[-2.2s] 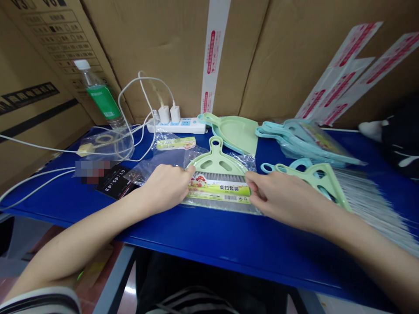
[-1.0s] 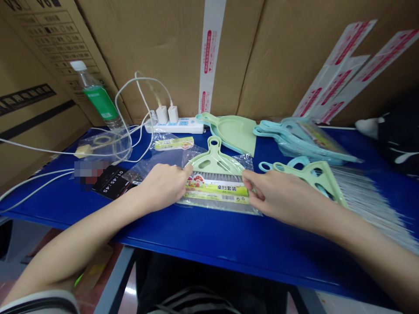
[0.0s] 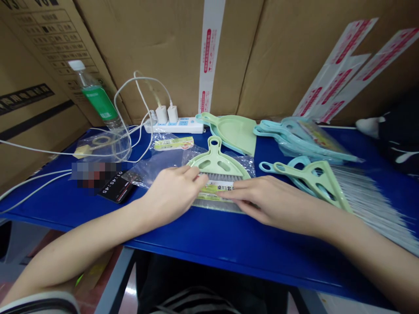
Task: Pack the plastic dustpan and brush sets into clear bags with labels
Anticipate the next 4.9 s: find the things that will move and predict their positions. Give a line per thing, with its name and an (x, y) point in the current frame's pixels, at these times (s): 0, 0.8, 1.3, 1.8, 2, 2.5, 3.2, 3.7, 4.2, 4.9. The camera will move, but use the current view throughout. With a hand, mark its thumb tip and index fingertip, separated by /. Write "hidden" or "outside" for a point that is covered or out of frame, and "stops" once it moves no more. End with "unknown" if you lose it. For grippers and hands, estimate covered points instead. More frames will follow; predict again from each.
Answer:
left hand: (190, 187)/(195, 186) (196, 201)/(211, 193) (186, 203)/(200, 193) (178, 207)/(198, 187) (177, 207)/(197, 188) (174, 204)/(189, 195) (175, 199)/(178, 205) (177, 193)/(184, 191) (175, 190)/(181, 193) (176, 185)/(180, 182)
right hand: (238, 198)/(216, 203) (237, 196)/(215, 201) (243, 194)/(220, 198) (250, 193)/(227, 196) (255, 193)/(233, 198) (266, 190)/(245, 199) (248, 191)/(258, 201) (249, 190)/(253, 194) stops

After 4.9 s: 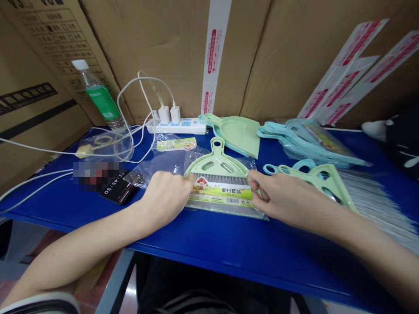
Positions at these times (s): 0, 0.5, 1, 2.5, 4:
left hand: (179, 186)/(182, 184) (179, 183)/(177, 184) (179, 186)/(178, 186) (198, 190)/(182, 179) (170, 183)/(180, 191)
right hand: (257, 193)/(259, 194) (257, 193)/(260, 195) (258, 191)/(258, 195) (242, 186)/(248, 183) (255, 197)/(249, 204)

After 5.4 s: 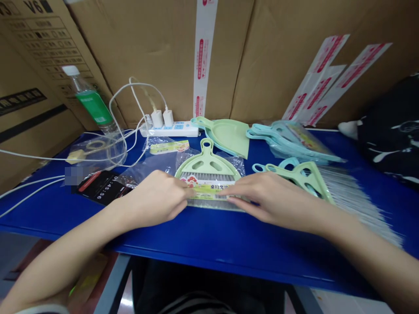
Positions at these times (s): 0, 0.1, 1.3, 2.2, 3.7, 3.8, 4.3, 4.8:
bagged green dustpan and brush set with label: (208, 177) (208, 177) (208, 179) (209, 179) (216, 178) (216, 178) (220, 173) (220, 174)
left hand: (181, 196)/(188, 199) (182, 197)/(194, 197) (162, 188)/(177, 196) (171, 183)/(175, 195) (178, 174)/(179, 172) (179, 173)/(180, 171) (176, 173)/(191, 156) (173, 169)/(190, 154)
right hand: (230, 196)/(219, 202) (227, 198)/(214, 201) (259, 192)/(237, 200) (249, 187)/(241, 200) (239, 162)/(227, 146) (238, 164)/(228, 148) (241, 162)/(233, 147) (251, 132)/(225, 142)

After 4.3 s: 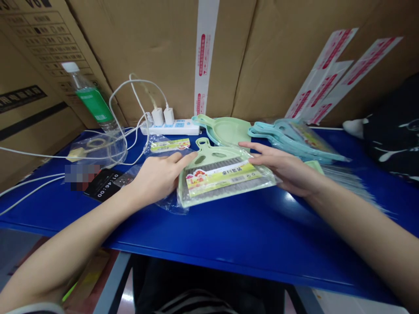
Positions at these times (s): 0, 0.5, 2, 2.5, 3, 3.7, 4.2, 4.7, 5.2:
bagged green dustpan and brush set with label: (221, 172) (221, 172) hidden hidden (297, 124) (294, 125) (313, 128) stops
green plastic dustpan: (229, 131) (229, 131) (229, 131) (229, 131) (229, 131) (229, 131) (229, 131) (229, 131) (240, 130)
green hand brush with grey bristles: (317, 168) (317, 168) (317, 168) (317, 168) (317, 168) (317, 168) (317, 168) (338, 193) (333, 193)
left hand: (177, 171)/(192, 155) (173, 167)/(191, 152) (184, 169)/(184, 166) (184, 170)/(182, 170) (183, 170)/(181, 172) (180, 177)/(178, 176) (180, 175)/(178, 176) (210, 157)/(217, 152) (224, 141)/(224, 145)
right hand: (242, 161)/(234, 145) (253, 129)/(226, 140) unknown

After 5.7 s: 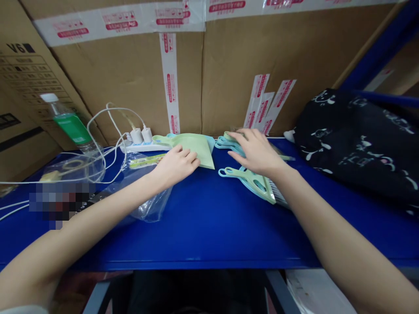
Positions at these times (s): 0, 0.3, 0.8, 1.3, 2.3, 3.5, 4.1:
bagged green dustpan and brush set with label: (255, 142) (257, 141) (256, 140) (254, 142) (246, 147) stops
green plastic dustpan: (192, 149) (183, 162) (180, 179) (183, 187) (183, 195) (196, 206) (199, 209)
green hand brush with grey bristles: (268, 188) (268, 188) (268, 188) (268, 188) (268, 188) (218, 190) (207, 196)
left hand: (188, 159)/(189, 164) (177, 176)/(178, 181) (173, 203)/(178, 203) (177, 210)/(180, 213) (178, 219)/(188, 219) (186, 234)/(199, 233) (176, 202)/(172, 202)
right hand: (228, 151)/(225, 138) (229, 152)/(226, 139) (235, 152)/(224, 142) (230, 151)/(227, 138) (218, 169)/(217, 167) (188, 197)/(180, 192) (183, 203)/(172, 194)

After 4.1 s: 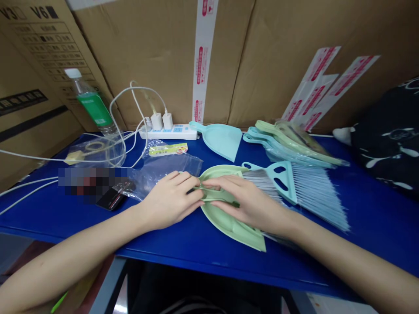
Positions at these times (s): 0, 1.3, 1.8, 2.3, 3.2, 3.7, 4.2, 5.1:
green plastic dustpan: (228, 209) (232, 214) (232, 214) (232, 214) (232, 215) (232, 212) (233, 212) (236, 215)
green hand brush with grey bristles: (242, 197) (229, 205) stops
blue hand brush: (293, 183) (293, 183) (293, 183) (293, 183) (293, 183) (293, 183) (303, 181) (315, 188)
left hand: (204, 198)/(197, 197) (186, 177)/(194, 182) (193, 183)/(198, 188) (192, 184)/(200, 186) (192, 186)/(201, 188) stops
right hand: (212, 201)/(199, 189) (214, 232)/(192, 192) (210, 229)/(193, 184) (209, 227)/(192, 184) (212, 220)/(194, 184) (217, 195)/(210, 166) (229, 174)/(227, 165) (228, 177)/(224, 174)

